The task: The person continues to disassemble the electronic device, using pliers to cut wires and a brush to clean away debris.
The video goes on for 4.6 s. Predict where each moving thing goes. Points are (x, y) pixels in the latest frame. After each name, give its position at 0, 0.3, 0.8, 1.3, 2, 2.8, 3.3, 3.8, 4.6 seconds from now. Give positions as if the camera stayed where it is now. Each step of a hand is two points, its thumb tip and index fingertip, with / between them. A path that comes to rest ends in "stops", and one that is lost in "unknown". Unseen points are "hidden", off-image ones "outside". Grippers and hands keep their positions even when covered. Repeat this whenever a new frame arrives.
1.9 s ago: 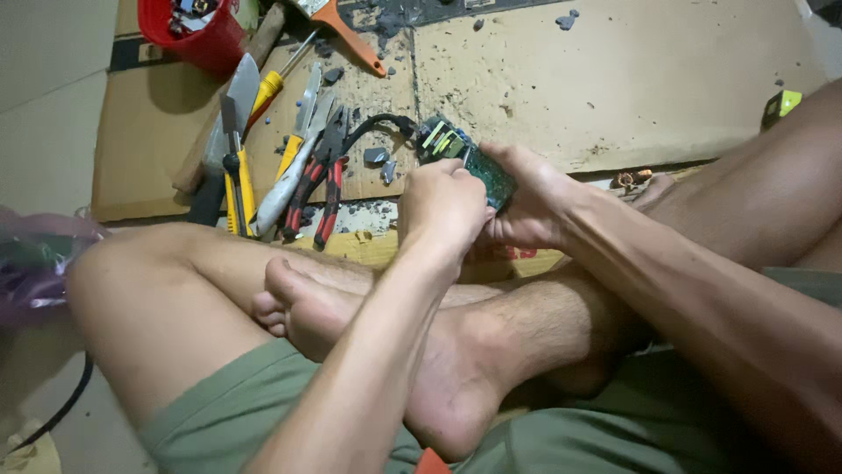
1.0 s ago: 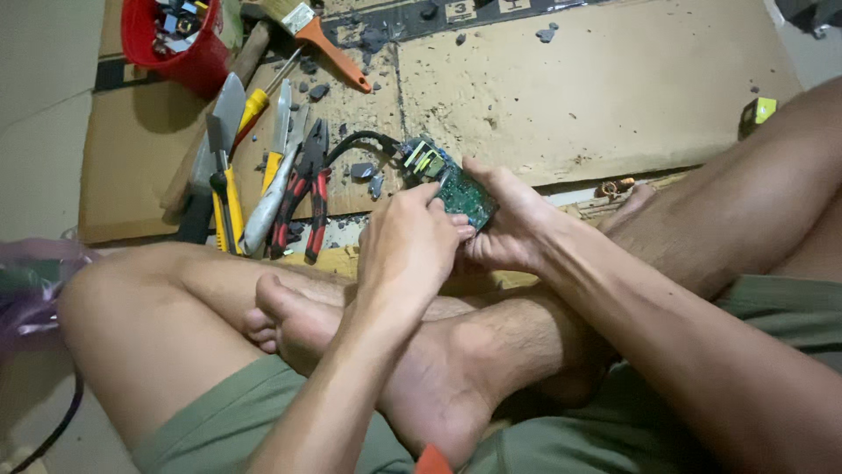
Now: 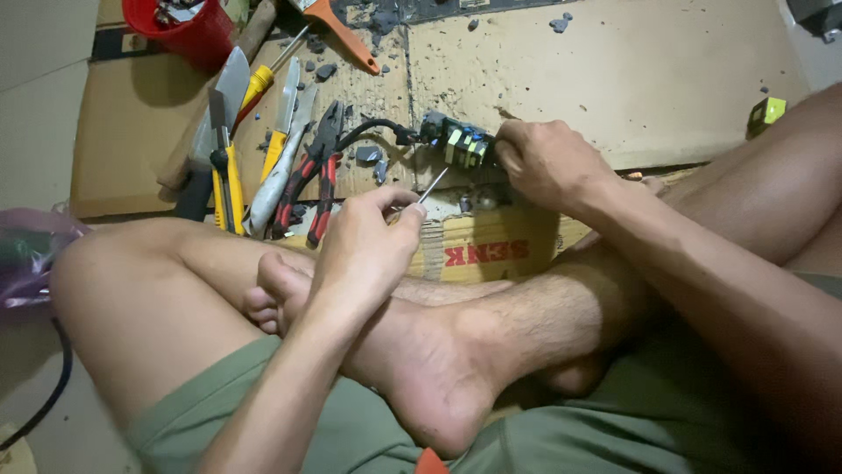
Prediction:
green circuit board with black cord: (467, 145) (467, 142) (473, 139) (475, 129) (455, 166) (477, 151) (480, 137) (481, 136) (480, 145)
small screwdriver with amber handle: (417, 203) (426, 188) (450, 145) (442, 145) (376, 167) (419, 176) hidden hidden hidden
left hand: (415, 209)/(421, 200) (420, 184)/(427, 176) (445, 151)/(462, 157) (435, 156)/(443, 154) (368, 170)/(377, 166) (405, 176)/(421, 177) (438, 183)/(440, 188) (466, 182)/(469, 191) (420, 185)/(418, 194)
right hand: (504, 146)/(500, 157) (500, 145)/(497, 151) (505, 142)/(503, 155) (485, 135)/(502, 132) (441, 178)/(463, 118) (454, 183)/(480, 159) (469, 178)/(478, 160) (476, 169)/(477, 163) (452, 184)/(472, 156)

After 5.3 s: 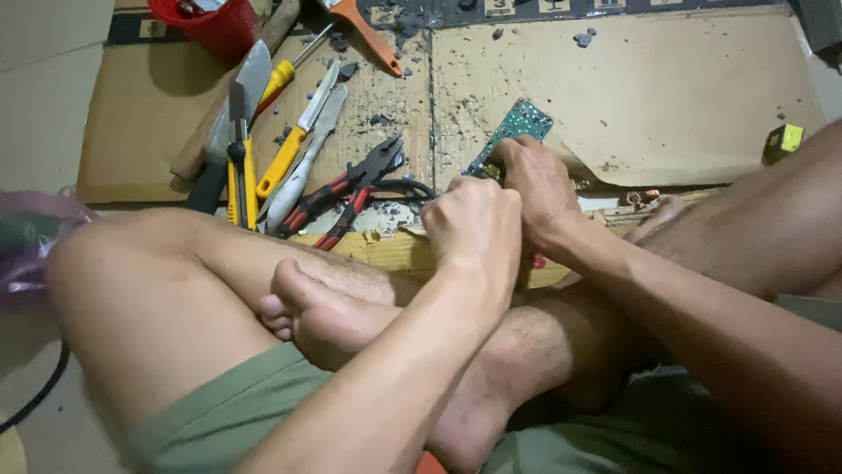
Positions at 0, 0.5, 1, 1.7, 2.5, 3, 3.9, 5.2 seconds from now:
small screwdriver with amber handle: hidden hidden hidden hidden (439, 160) (436, 151) (429, 147) (411, 144)
left hand: (484, 209)/(481, 215) (439, 217)/(433, 211) (483, 207)/(480, 223) (460, 200)/(463, 206) (442, 160)/(441, 158) (461, 171)/(453, 158) (456, 162)/(454, 156) (437, 161)/(437, 157)
right hand: (494, 183)/(496, 171) (479, 194)/(496, 168) (499, 186)/(498, 170) (484, 194)/(497, 168) (476, 193)/(499, 168) stops

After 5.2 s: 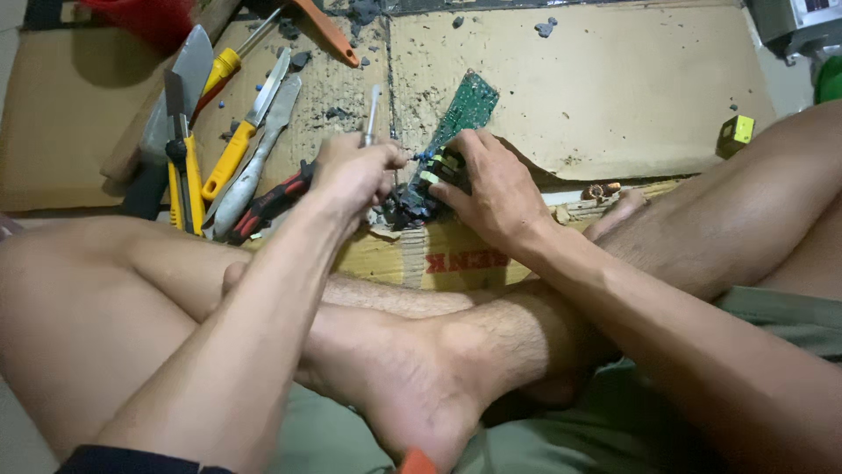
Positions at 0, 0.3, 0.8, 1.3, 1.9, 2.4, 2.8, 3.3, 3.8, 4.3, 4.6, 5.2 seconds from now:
green circuit board with black cord: (447, 142) (449, 143) (449, 143) (451, 143) (451, 140) (449, 140) (449, 142) (469, 134) (472, 138) (471, 138) (467, 139) (454, 123)
small screwdriver with amber handle: (367, 141) (391, 142) (397, 146) (389, 151) (405, 152) (365, 143) (400, 83) stops
red and black pliers: (283, 195) (283, 195) (283, 195) (283, 195) (283, 195) (283, 195) (283, 195) (327, 172) (381, 169) (403, 194) (403, 196) (389, 217)
left hand: (395, 159)/(395, 155) (417, 163)/(421, 148) (418, 164)/(419, 161) (413, 160)/(418, 166) (427, 172)/(415, 199) (383, 156)/(385, 168) (367, 150)/(364, 144) (297, 188)/(280, 182) (359, 187)/(339, 204) (382, 206)/(362, 221) (384, 211)/(357, 216) (406, 232)/(407, 245)
right hand: (436, 187)/(450, 152) (437, 190)/(451, 152) (439, 189)/(451, 152) (439, 186)/(452, 152) (439, 189)/(451, 155) (436, 185)/(451, 150) (434, 187)/(451, 152) (449, 172)/(469, 142) (441, 178)/(470, 151) (442, 179)/(471, 152) (441, 181)/(468, 155) (445, 171)/(463, 137)

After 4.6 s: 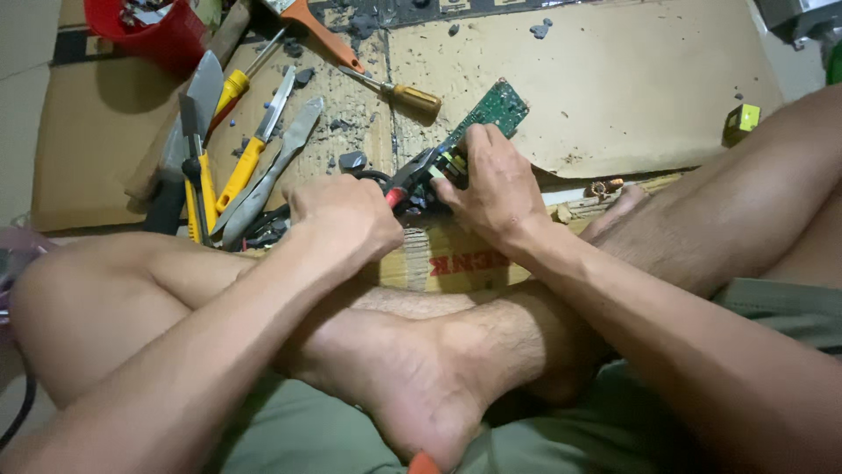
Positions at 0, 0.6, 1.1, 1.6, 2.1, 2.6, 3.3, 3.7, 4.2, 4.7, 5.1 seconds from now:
green circuit board with black cord: (464, 141) (451, 126) (466, 132) (461, 126) (463, 130) (457, 130) (444, 130) (457, 138) (457, 138) (448, 152) (460, 132)
red and black pliers: (389, 198) (377, 220) (373, 166) (390, 191) (389, 193) (385, 195) (423, 193) (364, 186) (416, 218) (316, 183) (338, 192)
left hand: (384, 213)/(360, 220) (405, 233)/(408, 246) (397, 187)/(398, 197) (408, 221)/(385, 234) (384, 235)/(380, 204) (392, 228)/(370, 201) (448, 219)/(436, 207) (394, 194)/(389, 199) (446, 246)/(443, 239) (333, 181)/(354, 178) (360, 190)/(362, 194)
right hand: (441, 183)/(466, 156) (444, 173)/(460, 139) (444, 171)/(469, 137) (441, 170)/(465, 139) (444, 170)/(470, 139) (439, 170)/(463, 138) (443, 146)/(446, 145) (460, 137)/(463, 136) (504, 107)/(464, 139) (427, 156)/(422, 137) (417, 145)/(417, 138)

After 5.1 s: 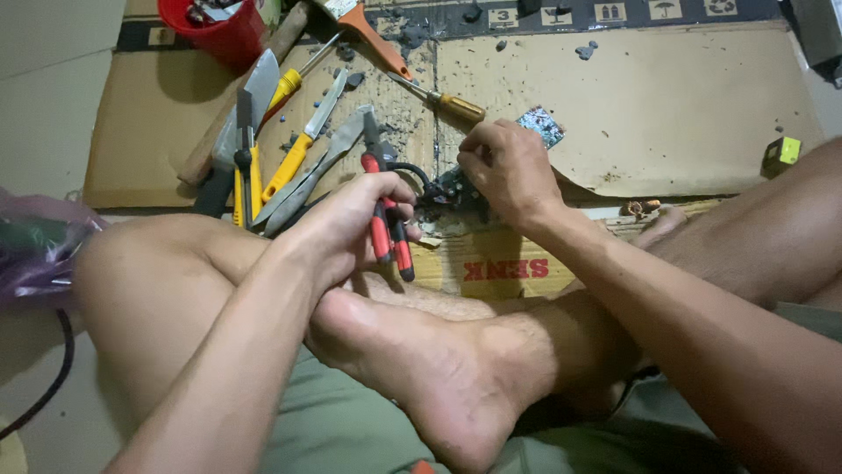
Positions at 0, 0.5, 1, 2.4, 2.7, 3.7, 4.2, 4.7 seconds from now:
red and black pliers: (383, 195) (391, 215) stops
small knife with yellow handle: (304, 137) (304, 137) (304, 137) hidden (307, 132) hidden hidden (339, 131)
left hand: (412, 195)/(412, 199) (309, 131)/(318, 140) (284, 131)/(273, 125) (306, 115)/(313, 119) (289, 113)/(308, 119) (340, 134)/(344, 144) (382, 116)/(366, 120) (357, 111)/(377, 114)
right hand: (463, 156)/(463, 149) (396, 155)/(388, 144) (315, 134)/(317, 133) (336, 113)/(328, 113) (357, 107)/(353, 103) (390, 118)/(380, 117) (378, 115)/(373, 113) (341, 118)/(338, 104)

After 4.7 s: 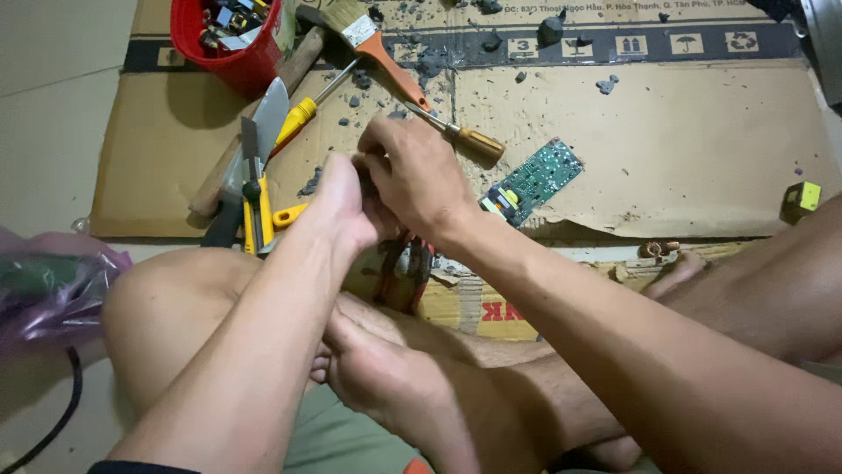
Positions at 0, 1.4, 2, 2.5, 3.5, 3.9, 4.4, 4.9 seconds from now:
green circuit board with black cord: (524, 187) (527, 196) (526, 201) (537, 170) (529, 188) stops
small screwdriver with amber handle: (459, 133) (459, 133) (459, 133) (459, 133) (455, 152) (467, 161) (480, 222) (488, 226)
red and black pliers: (408, 261) (431, 232) (433, 217) (410, 205) (408, 265) stops
left hand: (382, 154)/(403, 158) (439, 264)/(412, 215) (429, 234)/(405, 211) (393, 219)/(382, 197) (481, 195)/(484, 169) (477, 198)/(461, 170) (493, 246)/(481, 256) (493, 231)/(493, 254)
right hand: (367, 164)/(365, 150) (496, 219)/(523, 195) (503, 231)/(522, 208) (538, 197)/(532, 159) (512, 221)/(530, 189) (515, 215)/(525, 192) (510, 211)/(526, 189) (507, 211)/(524, 192)

